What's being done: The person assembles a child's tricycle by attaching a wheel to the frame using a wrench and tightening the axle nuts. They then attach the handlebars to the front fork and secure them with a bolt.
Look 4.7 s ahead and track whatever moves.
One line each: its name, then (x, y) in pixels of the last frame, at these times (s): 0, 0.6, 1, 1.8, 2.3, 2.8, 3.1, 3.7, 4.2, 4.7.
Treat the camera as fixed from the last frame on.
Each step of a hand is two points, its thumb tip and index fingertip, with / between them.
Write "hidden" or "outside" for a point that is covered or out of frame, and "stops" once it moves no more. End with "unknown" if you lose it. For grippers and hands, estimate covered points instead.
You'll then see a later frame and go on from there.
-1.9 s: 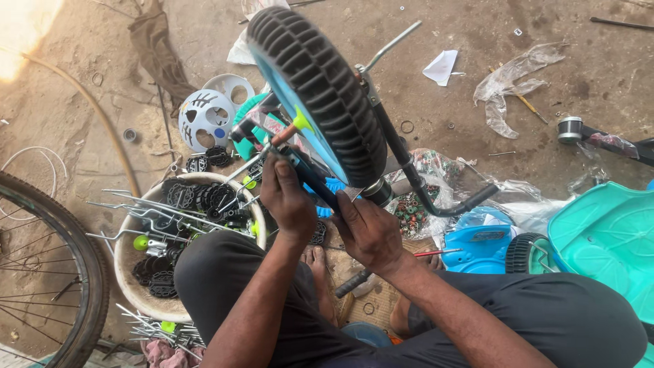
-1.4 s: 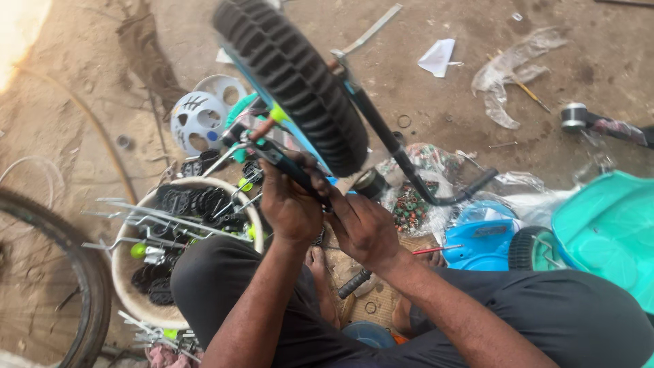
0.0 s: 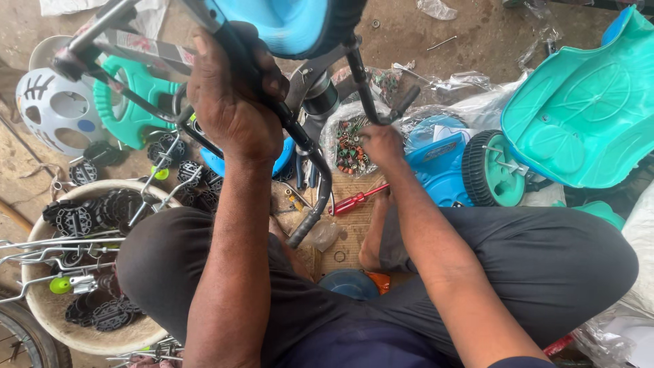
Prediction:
tricycle frame with fork and blue wheel: (296, 46) (299, 47) (297, 47) (302, 48) (305, 40) (314, 36) (313, 46) (254, 43) (319, 27) (311, 163)
small metal bolt: hidden hidden hidden hidden hidden hidden hidden hidden (448, 91) (395, 98)
left hand: (191, 44)/(246, 45) (211, 46)/(260, 44) (216, 47)/(269, 49) (216, 51)/(263, 46) (214, 43)/(262, 36) (226, 52)/(269, 36) (247, 56)/(260, 43) (189, 56)/(209, 45) (259, 33)/(267, 37) (333, 155)/(326, 131)
right hand: (362, 141)/(359, 133) (359, 132)/(366, 119) (353, 134)/(358, 134) (359, 135)/(365, 133) (375, 128)/(376, 118) (360, 137)/(355, 133) (358, 138)/(356, 133) (373, 135)/(375, 133) (464, 66)/(461, 73) (405, 97)/(404, 71)

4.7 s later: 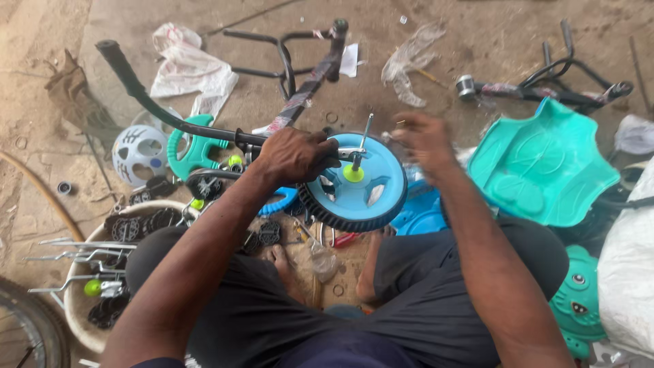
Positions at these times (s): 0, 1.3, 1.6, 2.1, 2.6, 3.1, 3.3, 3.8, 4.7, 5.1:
tricycle frame with fork and blue wheel: (322, 169) (325, 192) (320, 150) (332, 130) (338, 134) (312, 175) (297, 166) (295, 163) (319, 137) (304, 142)
left hand: (339, 164)/(336, 148) (278, 128)/(291, 141) (311, 98)/(310, 117) (248, 113)/(281, 126) (287, 113)/(313, 126) (330, 103)/(329, 116) (317, 99)/(316, 106) (314, 98)/(313, 106) (273, 79)/(283, 81) (245, 85)/(260, 88)
right hand: (394, 134)/(395, 117) (347, 146)/(346, 148) (390, 104)/(389, 101) (421, 105)/(417, 96) (447, 76)/(447, 72) (406, 110)/(406, 95) (396, 128)/(390, 120) (368, 175)/(342, 156) (354, 141)/(345, 136) (328, 163)/(323, 147)

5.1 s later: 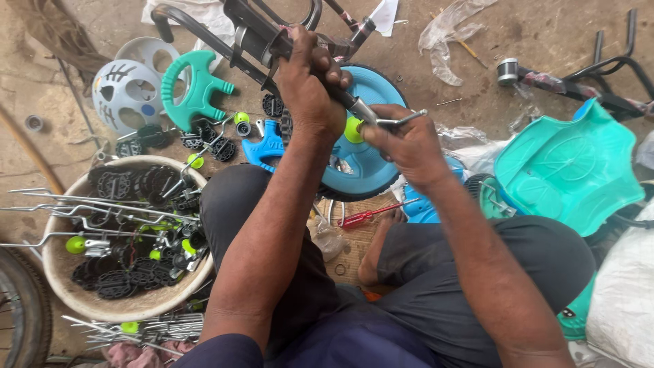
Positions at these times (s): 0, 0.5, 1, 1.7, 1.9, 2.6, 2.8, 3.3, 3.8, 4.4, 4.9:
tricycle frame with fork and blue wheel: (347, 107) (322, 123) (296, 138) (298, 124) (297, 122) (305, 115) (306, 116) (306, 122) stops
small metal bolt: hidden (379, 99) (326, 146) (315, 146) (315, 144) (311, 149) (314, 149) (316, 148) (315, 157) (317, 142) (307, 143)
left hand: (297, 32)/(311, 39) (298, 68)/(300, 80) (265, 120)/(272, 130) (288, 152)/(286, 132) (287, 156)/(282, 139) (302, 146)/(297, 135) (302, 145)/(298, 131) (303, 151)/(294, 139) (300, 148)/(295, 137) (297, 151)/(294, 142) (299, 149)/(298, 137)
right hand: (368, 134)/(364, 115) (380, 109)/(372, 103) (322, 153)/(321, 145) (313, 147)/(310, 145) (313, 148)/(311, 143) (318, 148)/(316, 145) (321, 147)/(318, 148) (323, 144)/(321, 148) (319, 154)/(319, 157) (321, 139)/(321, 141) (312, 144)/(314, 142)

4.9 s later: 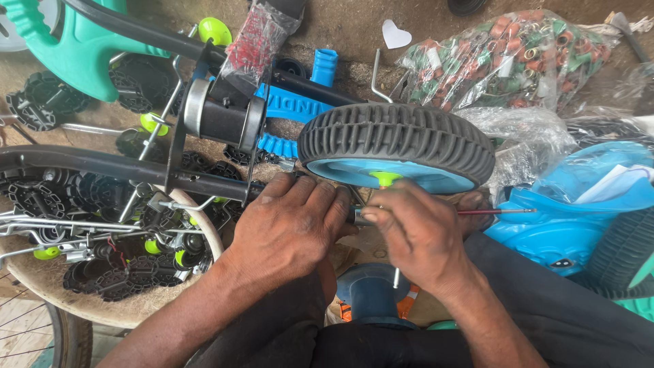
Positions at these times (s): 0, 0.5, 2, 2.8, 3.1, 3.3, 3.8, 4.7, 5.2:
tricycle frame with fork and blue wheel: (353, 141) (352, 134) hidden outside outside outside outside outside outside
left hand: (345, 230)/(336, 195) (339, 210)/(333, 189) unknown

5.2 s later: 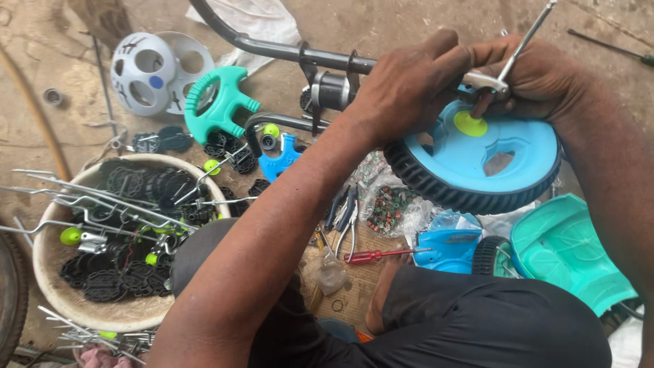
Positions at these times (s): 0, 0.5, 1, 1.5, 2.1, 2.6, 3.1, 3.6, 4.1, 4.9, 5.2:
tricycle frame with fork and blue wheel: (434, 138) (442, 139) (439, 139) (442, 146) (434, 126) (436, 125) (434, 130) (423, 136) (425, 129) (437, 141) (474, 159)
left hand: (462, 87)/(474, 57) (461, 94)/(476, 60) (453, 102)/(464, 73) (443, 94)/(467, 72) (443, 70)/(453, 55) (446, 69)/(450, 51) (441, 74)/(451, 49) (435, 88)/(446, 56) (430, 99)/(440, 55) (427, 61)/(418, 33) (454, 83)/(447, 63)
right hand: (471, 74)/(456, 81) (475, 67)/(458, 78) (474, 75)/(460, 83) (471, 71)/(466, 82) (465, 46)/(479, 61) (468, 43)/(462, 58) (471, 56)/(460, 61) (447, 51)/(434, 68) (454, 55)/(441, 49) (493, 49)/(445, 25) (524, 69)/(471, 41)

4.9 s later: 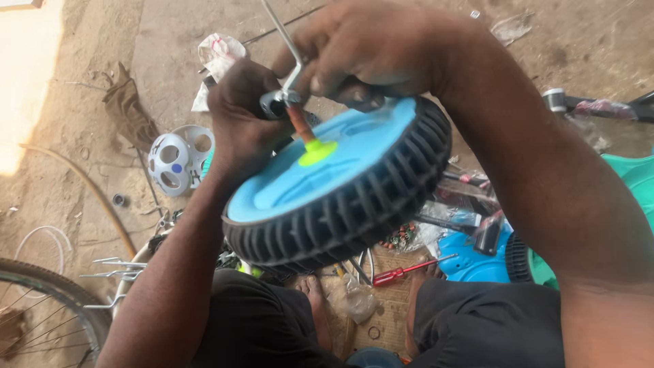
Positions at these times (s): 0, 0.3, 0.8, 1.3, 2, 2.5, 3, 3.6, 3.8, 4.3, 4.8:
tricycle frame with fork and blue wheel: (332, 179) (366, 187) (361, 179) (354, 181) (354, 174) (355, 168) (354, 171) (351, 177) (360, 170) (362, 167) (372, 202)
left hand: (303, 111)/(277, 95) (332, 122)/(309, 111) (352, 138)/(363, 101) (357, 149)/(359, 132) (370, 132)/(372, 112) (376, 108)/(370, 100) (376, 122)/(373, 109) (366, 135)/(371, 122) (354, 102)/(357, 89) (430, 256)/(367, 202) (426, 263)/(403, 232)
right hand: (328, 92)/(289, 83) (356, 101)/(314, 89) (373, 118)/(358, 109) (382, 115)/(372, 109) (387, 109)/(377, 113) (389, 96)/(381, 105) (387, 100)/(382, 105) (394, 109)/(378, 112) (408, 105)/(392, 109) (462, 146)/(439, 175) (450, 215)/(437, 208)

